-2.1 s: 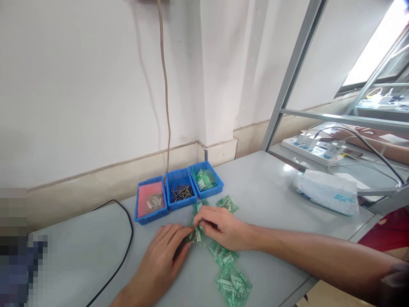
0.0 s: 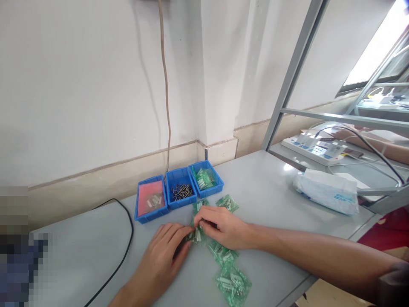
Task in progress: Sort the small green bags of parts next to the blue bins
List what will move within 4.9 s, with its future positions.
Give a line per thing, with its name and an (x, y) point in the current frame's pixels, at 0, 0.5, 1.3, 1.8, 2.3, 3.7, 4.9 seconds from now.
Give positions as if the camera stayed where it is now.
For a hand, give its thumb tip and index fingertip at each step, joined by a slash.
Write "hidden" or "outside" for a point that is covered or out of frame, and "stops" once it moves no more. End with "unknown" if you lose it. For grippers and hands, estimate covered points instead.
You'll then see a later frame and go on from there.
small green bag of white parts: (196, 233) (196, 233) (196, 233) (196, 232) (196, 233) (193, 229) (187, 221)
left hand: (188, 242)/(195, 233) (188, 241)/(194, 232) (189, 242)/(195, 231) (189, 242)/(195, 233) (189, 243)/(195, 234) (184, 238)/(186, 243) (178, 234)/(183, 216)
right hand: (204, 224)/(196, 228) (204, 223)/(196, 228) (207, 224)/(196, 228) (207, 224)/(196, 228) (206, 225)/(196, 229) (197, 229)/(199, 231) (198, 227)/(197, 224)

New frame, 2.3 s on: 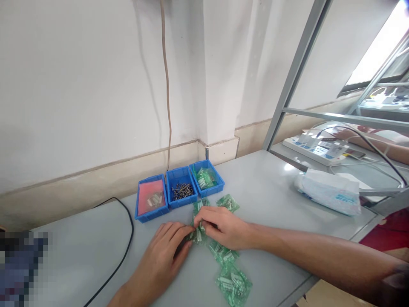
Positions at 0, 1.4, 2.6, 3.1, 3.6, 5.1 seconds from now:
small green bag of white parts: (196, 233) (193, 229) (188, 221) (191, 226) (194, 224) (195, 226)
left hand: (189, 242)/(196, 233) (185, 237)/(187, 242) (178, 234)/(183, 215) (178, 235)/(182, 235) (181, 236)/(185, 224) (182, 235)/(188, 227)
right hand: (206, 225)/(196, 228) (198, 228)/(199, 230) (199, 226)/(197, 224) (199, 226)/(200, 228) (200, 221)/(198, 222) (207, 218)/(195, 224)

